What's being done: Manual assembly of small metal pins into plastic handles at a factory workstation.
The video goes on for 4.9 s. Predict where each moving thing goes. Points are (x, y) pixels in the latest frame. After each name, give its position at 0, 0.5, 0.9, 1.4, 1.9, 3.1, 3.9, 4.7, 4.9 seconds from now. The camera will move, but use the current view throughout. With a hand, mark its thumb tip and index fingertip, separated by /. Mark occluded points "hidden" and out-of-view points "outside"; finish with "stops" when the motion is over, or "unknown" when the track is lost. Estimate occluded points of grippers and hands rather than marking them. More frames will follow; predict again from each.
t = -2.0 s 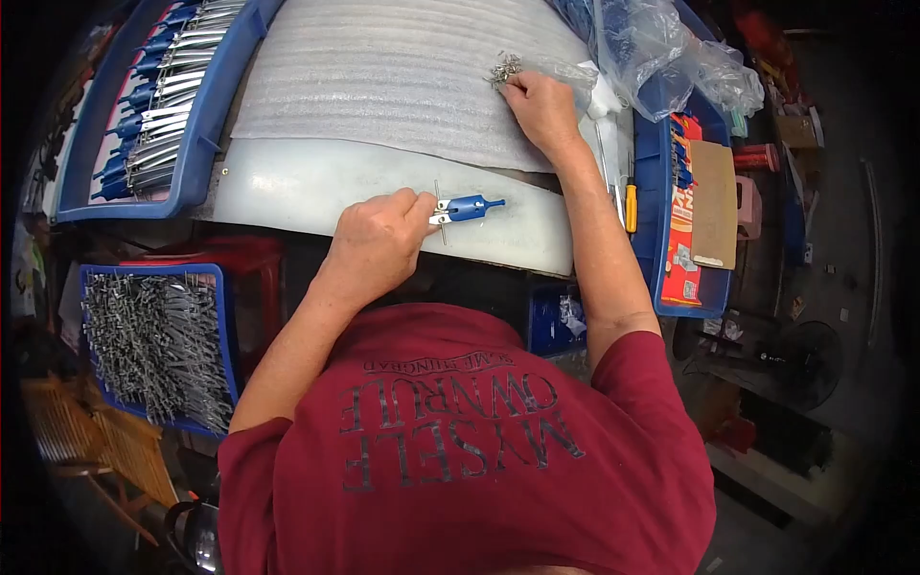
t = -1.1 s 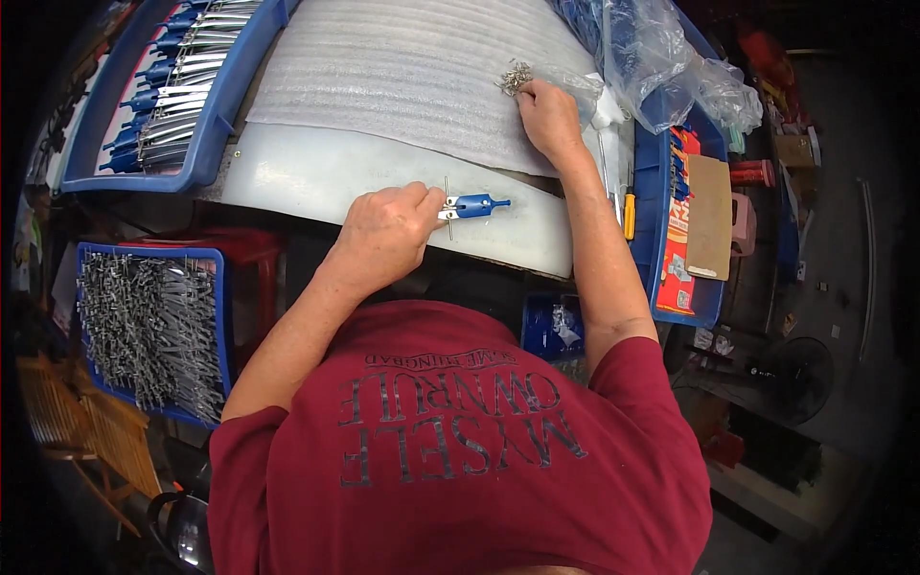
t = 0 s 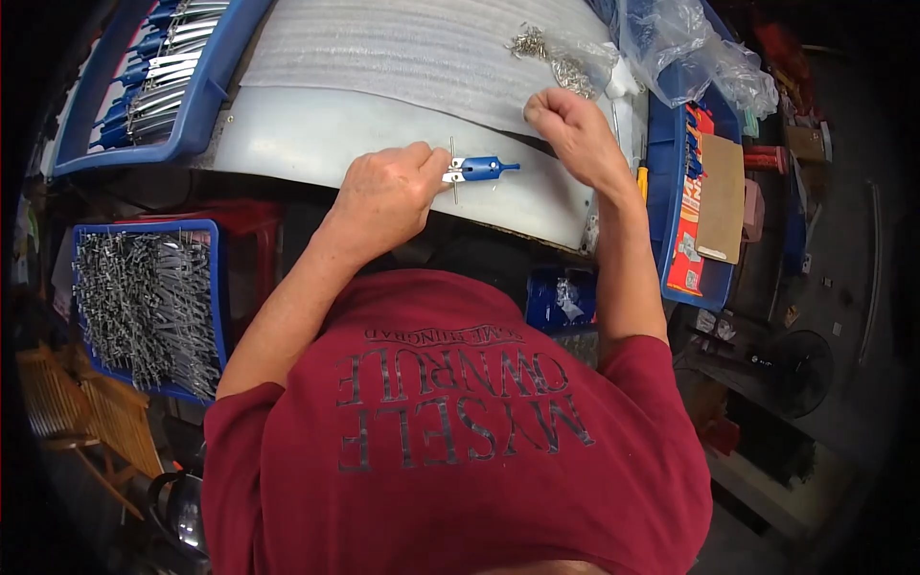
metal drawing compass with blue handle: (463, 171) (463, 170) (461, 171) (461, 171) (463, 169) (476, 172) (472, 133) outside outside
left hand: (441, 182)/(431, 174) (438, 181)/(431, 174) (436, 180)/(433, 174) (436, 181)/(434, 172) (443, 181)/(435, 167) (443, 187)/(453, 164) (439, 151)/(443, 127) outside outside
right hand: (529, 110)/(533, 123) (504, 172)/(512, 172) (502, 171)/(506, 168) (498, 170)/(507, 170) (503, 159)/(509, 145) (517, 158)/(500, 169) (519, 139)/(511, 125) (501, 162)/(504, 145) (500, 164)/(504, 146)

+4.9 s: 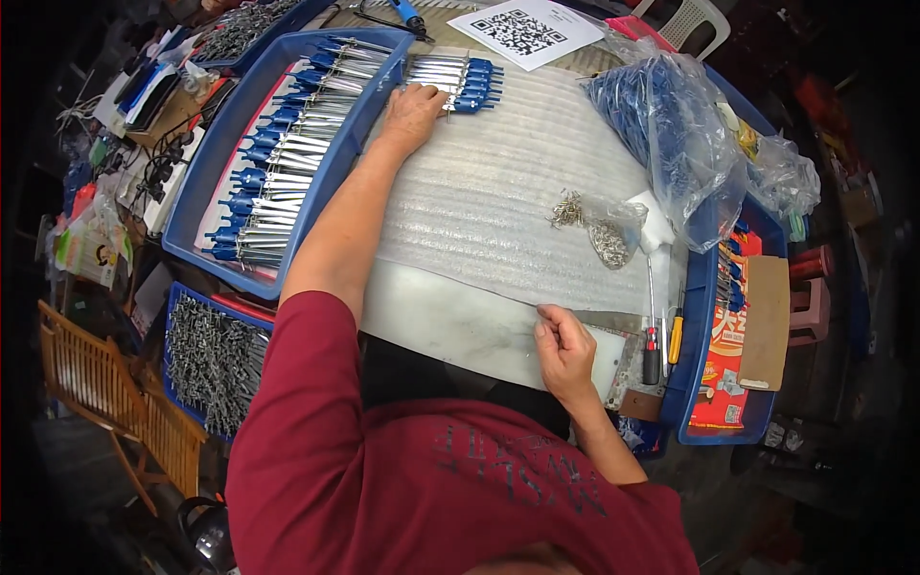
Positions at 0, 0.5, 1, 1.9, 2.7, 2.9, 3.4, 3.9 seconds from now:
metal compass legs with crossbar: hidden hidden hidden hidden hidden hidden (244, 350) (425, 332)
left hand: (444, 111)/(445, 102) (443, 111)/(448, 98) (461, 145)/(456, 136) (210, 359)/(201, 355) (195, 330)/(198, 335) (174, 340)/(176, 344) (198, 335)/(209, 331) (380, 303)/(399, 299)
right hand: (539, 327)/(543, 311) (540, 327)/(545, 310) (545, 319)/(546, 304) (569, 302)/(570, 287) (567, 302)/(567, 287) (566, 303)/(566, 289) (514, 316)/(508, 302) (449, 346)/(446, 353)

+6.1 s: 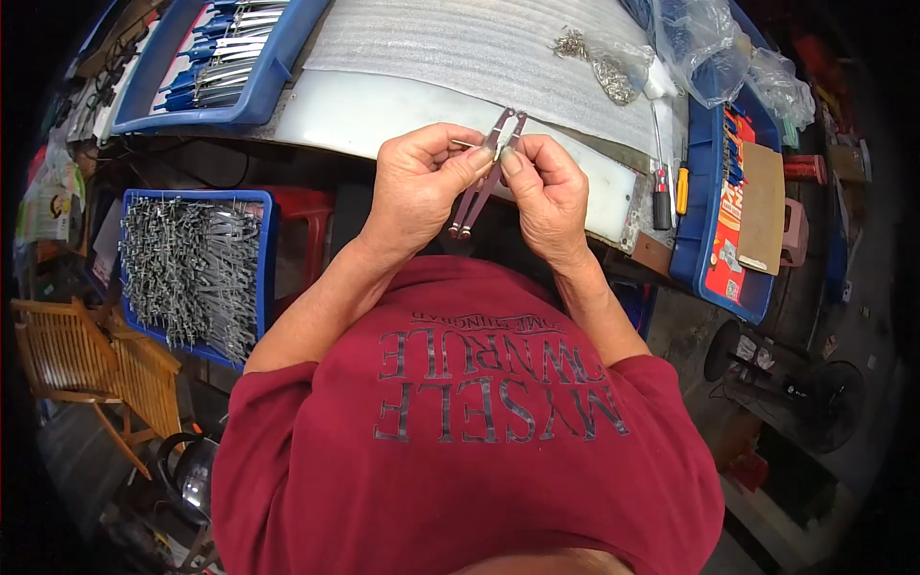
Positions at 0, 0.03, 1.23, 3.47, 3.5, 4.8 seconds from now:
left hand: (487, 153)/(493, 146) (487, 154)/(493, 146) (488, 160)/(491, 156) (499, 172)/(512, 185) (498, 169)/(513, 184) (482, 178)/(491, 149)
right hand: (501, 156)/(503, 164) (501, 156)/(503, 164) (514, 153)/(509, 151) (545, 131)/(539, 131) (545, 132)/(538, 131) (550, 151)/(540, 160)

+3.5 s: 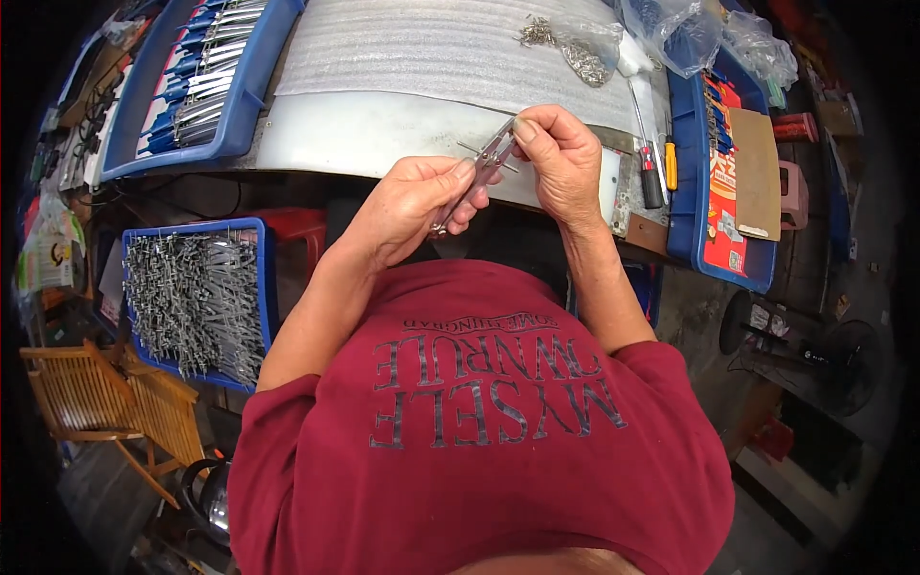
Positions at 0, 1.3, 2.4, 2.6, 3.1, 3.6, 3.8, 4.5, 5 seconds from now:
metal compass legs with crossbar: (479, 167) (476, 161) (490, 144) (493, 136) (481, 125) (475, 132) (478, 130) (479, 130) (481, 121)
left hand: (473, 169)/(492, 182) (460, 180)/(463, 150) (476, 157)/(479, 138) (476, 147)/(484, 127) (464, 138)/(469, 115) (457, 147)/(468, 118) (454, 147)/(469, 115) (460, 145)/(467, 118) (460, 137)/(468, 110)
right hand: (516, 125)/(510, 125) (525, 143)/(516, 153) (525, 130)/(528, 148) (528, 125)/(527, 142) (685, 45)/(683, 51) (630, 42)/(630, 42) (631, 43)/(632, 41) (653, 29)/(656, 31) (713, 57)/(710, 53)

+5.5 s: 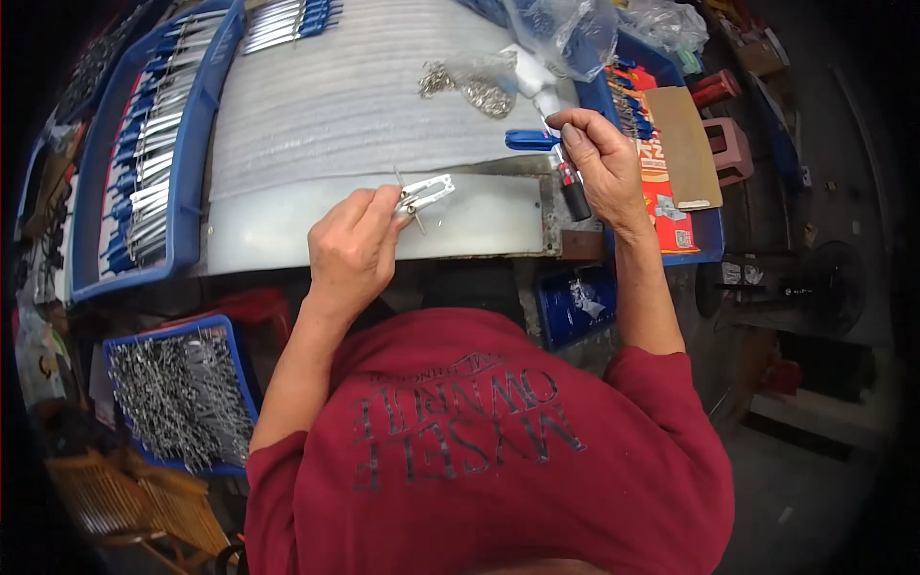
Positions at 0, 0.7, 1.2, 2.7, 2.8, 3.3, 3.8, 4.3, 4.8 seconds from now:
metal compass legs with crossbar: (413, 200) (416, 234) hidden hidden hidden (426, 265) (426, 261) (422, 254) (421, 254)
blue plastic compass handle: (530, 139) (481, 209) (479, 211) (455, 244) (456, 246) (459, 253) (454, 249) (452, 240) (453, 239)
left hand: (401, 214)/(397, 194) (405, 250)/(400, 230) unknown
right hand: (564, 129)/(549, 122) (506, 183)/(490, 180) (502, 187)/(490, 182) (455, 264)/(448, 229) (456, 265)/(449, 230) (460, 271)/(452, 238) (456, 268)/(448, 235) (457, 259)/(451, 225) (456, 259)/(450, 222)

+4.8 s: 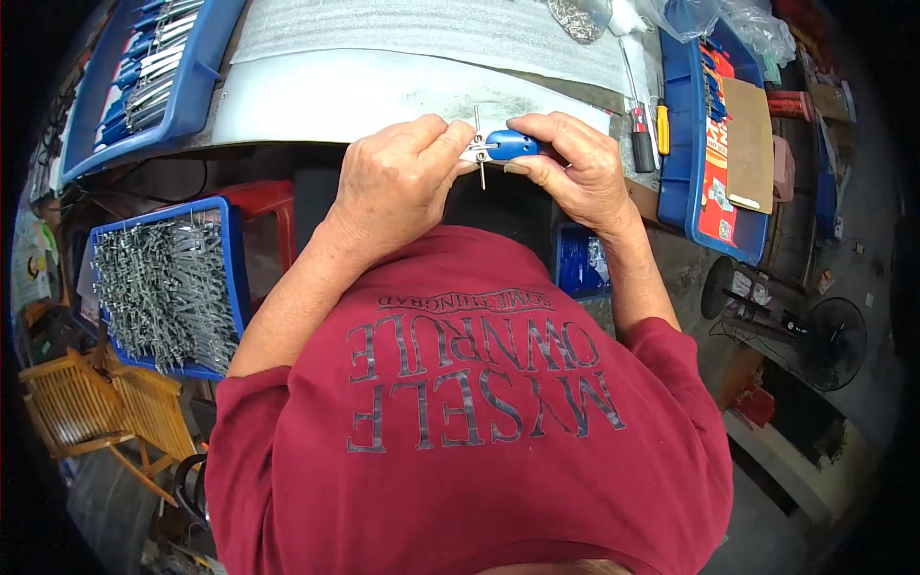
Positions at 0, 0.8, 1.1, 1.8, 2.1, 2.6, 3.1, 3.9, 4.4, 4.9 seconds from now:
metal compass legs with crossbar: (474, 152) (474, 151) (474, 148) (473, 141) (471, 137) (460, 111) (446, 93) stops
blue plastic compass handle: (513, 145) (515, 144) (514, 142) (514, 134) (512, 131) (502, 104) (483, 85) stops
right hand: (510, 169)/(514, 126) (511, 167)/(516, 123) (513, 164)/(517, 122) (512, 156)/(513, 115) (508, 153)/(513, 111) (539, 103)/(536, 61) (523, 6)/outside (525, 11)/(530, 12) (506, 76)/(515, 79) (501, 81)/(511, 83)

